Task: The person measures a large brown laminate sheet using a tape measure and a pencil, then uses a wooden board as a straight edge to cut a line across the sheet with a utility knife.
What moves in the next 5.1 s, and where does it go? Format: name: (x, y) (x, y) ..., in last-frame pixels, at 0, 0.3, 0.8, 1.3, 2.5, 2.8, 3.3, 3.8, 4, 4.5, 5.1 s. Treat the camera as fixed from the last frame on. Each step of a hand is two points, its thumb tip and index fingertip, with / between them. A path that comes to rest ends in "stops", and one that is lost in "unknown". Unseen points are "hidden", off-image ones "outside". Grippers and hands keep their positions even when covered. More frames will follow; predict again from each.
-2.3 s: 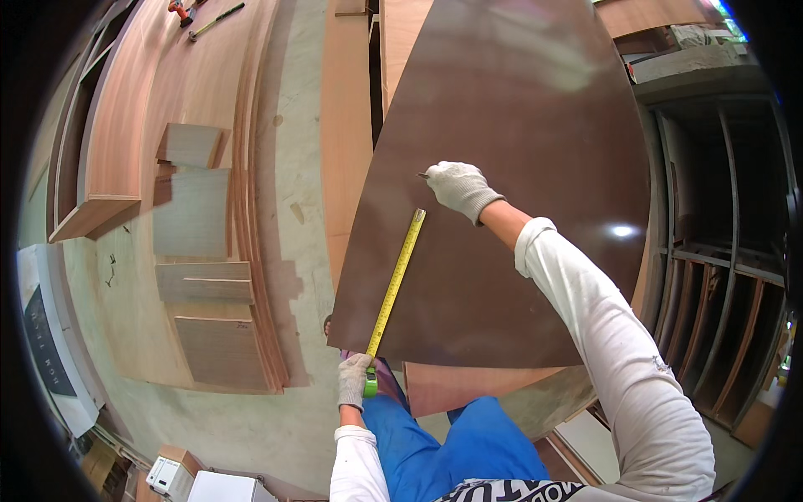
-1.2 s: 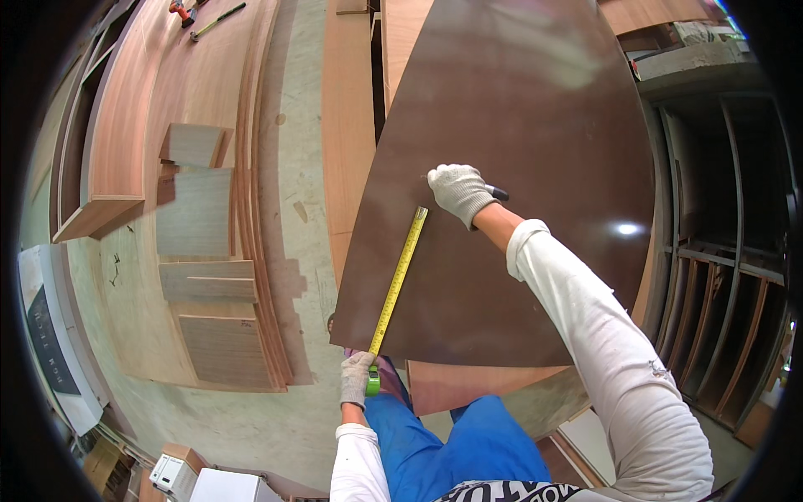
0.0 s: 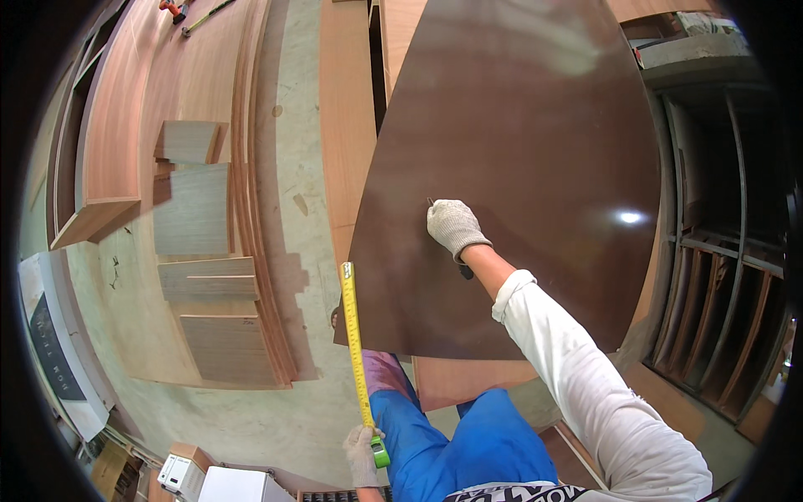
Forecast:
green tape measure with yellow blade: (379, 452) (379, 467) (380, 454) (403, 386) (407, 386) (409, 385) (402, 384) (395, 380) stops
dark-handled utility knife: (462, 264) (463, 263) (423, 320) (455, 236) (450, 236) (451, 235) (454, 232) (456, 230) (456, 231) stops
left hand: (372, 430)/(376, 429) (367, 449)/(375, 450) (372, 434)/(380, 437) (393, 361)/(394, 357) (394, 360)/(393, 356) (397, 361)/(395, 356) (401, 360)/(405, 359) (398, 358)/(403, 357) (397, 355)/(402, 354) (393, 352)/(397, 352) (398, 359)/(402, 362)
right hand: (436, 212)/(438, 218) (434, 211)/(439, 218) (399, 279)/(401, 283) (438, 204)/(440, 198) (439, 199)/(442, 194) (439, 198)/(443, 193) (438, 193)/(441, 189) (439, 191)/(441, 186) (438, 192)/(441, 186) (439, 192)/(442, 188) (448, 194)/(452, 192)

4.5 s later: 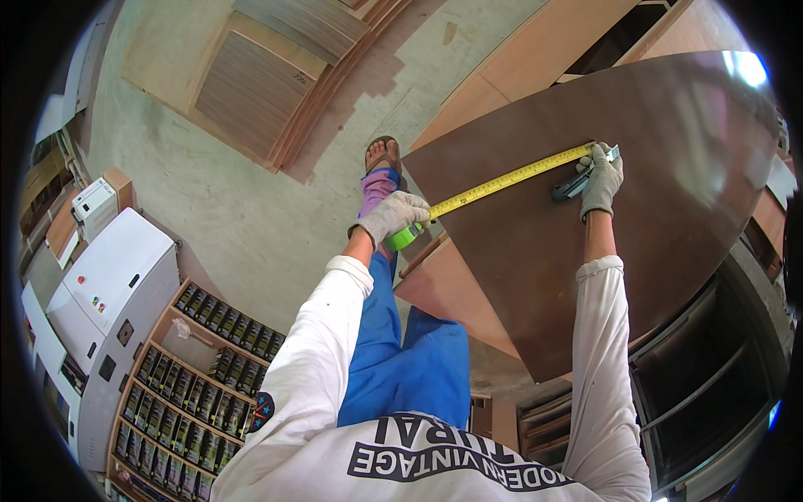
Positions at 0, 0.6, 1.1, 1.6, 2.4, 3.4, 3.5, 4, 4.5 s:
green tape measure with yellow blade: (403, 236) (406, 244) (391, 326) (420, 372) (359, 386) (350, 399) (361, 403) (448, 397) (478, 369)
dark-handled utility knife: (578, 181) (587, 188) (511, 355) (485, 383) (453, 415) (468, 414) (471, 417) (532, 422) (584, 350)
left hand: (429, 216)/(432, 219) (429, 226)/(429, 232) (419, 322)/(419, 318) (439, 363)/(439, 356) (373, 378)/(375, 370) (370, 395)/(372, 389) (380, 398)/(382, 392) (462, 391)/(463, 388) (491, 357)/(492, 355)
right hand: (598, 144)/(600, 143) (608, 154)/(611, 156) (543, 347)/(546, 346) (454, 388)/(457, 382) (464, 399)/(462, 398) (476, 404)/(472, 402) (482, 403)/(476, 403) (540, 411)/(540, 403) (596, 333)/(601, 323)

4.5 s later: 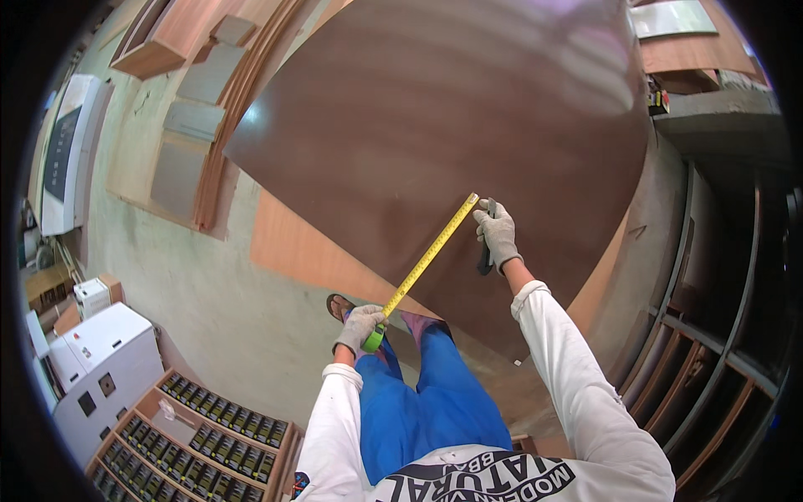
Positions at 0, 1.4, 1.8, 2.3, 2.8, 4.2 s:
green tape measure with yellow blade: (373, 339) (369, 307) (371, 308) (365, 308) (361, 309) (233, 235)
dark-handled utility knife: (486, 247) (449, 234) (452, 234) (448, 233) (447, 234) (322, 104)
left hand: (379, 318)/(383, 316) (367, 280)/(366, 282) (367, 280)/(366, 285) (373, 278)/(361, 287) (368, 281)/(363, 289) (242, 205)/(245, 212)
right hand: (474, 211)/(479, 203) (441, 196)/(443, 189) (439, 196)/(441, 189) (440, 195)/(441, 189) (440, 194)/(441, 189) (322, 75)/(327, 74)

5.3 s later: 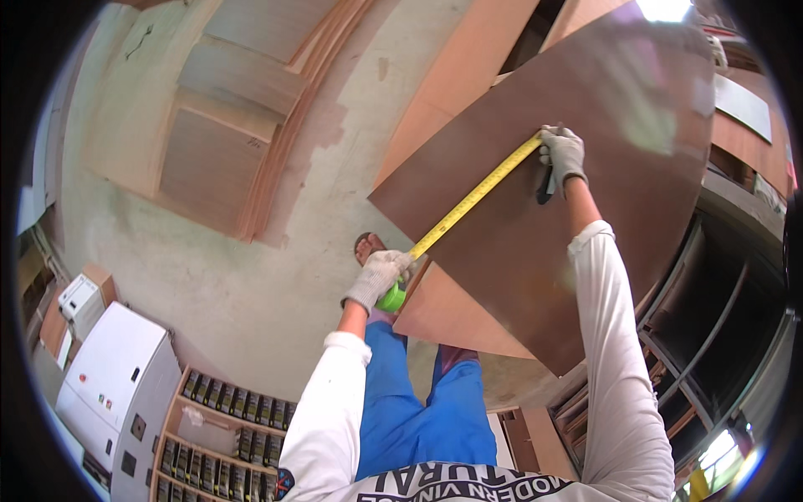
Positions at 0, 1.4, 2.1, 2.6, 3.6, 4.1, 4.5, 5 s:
green tape measure with yellow blade: (391, 297) (396, 347) (490, 378) (495, 367) stops
dark-handled utility knife: (548, 177) (548, 245) (597, 299) (595, 290) (591, 286) stops
left hand: (409, 260)/(411, 271) (419, 315)/(421, 323) (502, 354)/(501, 360) (509, 342)/(505, 347) (508, 338)/(503, 345) stops
right hand: (545, 131)/(544, 129) (560, 209)/(560, 207) (607, 277)/(605, 273) (603, 267)/(602, 261) unknown

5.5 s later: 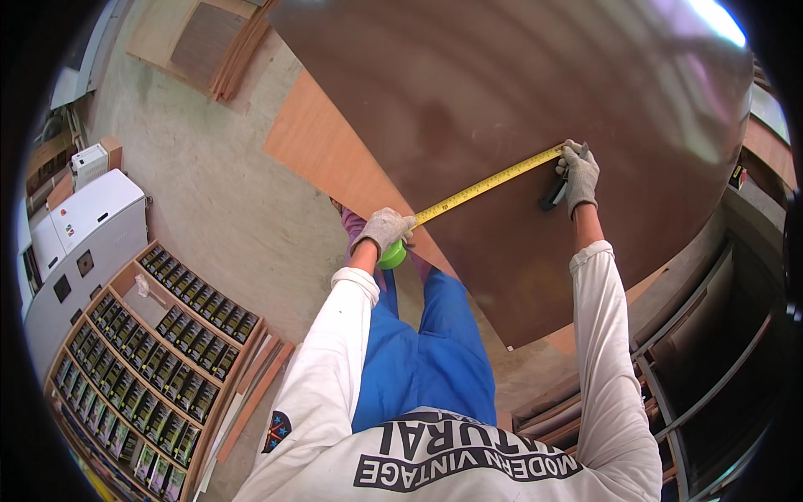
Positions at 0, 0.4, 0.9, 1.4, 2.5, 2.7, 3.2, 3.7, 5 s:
green tape measure with yellow blade: (390, 255) (389, 257) (386, 257) (388, 258) (386, 256) (388, 257) (407, 209) (434, 177) (432, 176)
dark-handled utility knife: (557, 188) (567, 202) (572, 138) (566, 136) (566, 215) (556, 281) (573, 180) (565, 152) (563, 214)
left hand: (417, 220)/(409, 233) (414, 221)/(409, 233) (406, 220)/(402, 232) (408, 222)/(403, 233) (407, 220)/(403, 232) (409, 222)/(404, 234) (404, 159)/(410, 176) (416, 125)/(426, 148) (416, 123)/(423, 147)
right hand: (569, 148)/(568, 142) (583, 157)/(576, 159) (564, 146)/(571, 147) (559, 144)/(565, 144) (575, 173)/(573, 184) (567, 238)/(563, 244) (574, 183)/(571, 183) (567, 154)/(567, 157) (577, 152)/(575, 158)

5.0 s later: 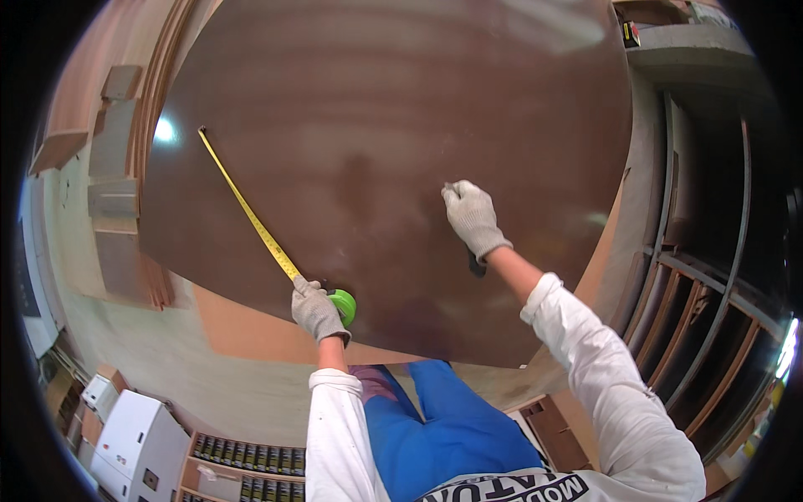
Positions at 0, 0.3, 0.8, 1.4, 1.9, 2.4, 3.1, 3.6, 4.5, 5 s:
green tape measure with yellow blade: (340, 306) (342, 307) (342, 306) (344, 306) (343, 306) (336, 307) (337, 309) (331, 356) (229, 470) (206, 461)
dark-handled utility knife: (473, 256) (440, 267) (450, 262) (446, 260) (446, 272) (443, 349) hidden hidden hidden hidden
left hand: (295, 275)/(317, 285) (297, 276)/(319, 285) (297, 277)/(321, 287) (297, 276)/(320, 286) (298, 276)/(321, 287) (293, 275)/(315, 285) (293, 276)/(314, 284) (307, 314)/(324, 327) (210, 456)/(220, 455) (197, 443)/(209, 448)
right hand: (446, 187)/(450, 191) (432, 206)/(439, 214) (430, 198)/(437, 204) (431, 198)/(437, 206) (424, 218)/(426, 220) (418, 298)/(414, 302) (451, 280)/(450, 280) (489, 389)/(491, 388) (361, 420)/(366, 418) (339, 412)/(338, 408)

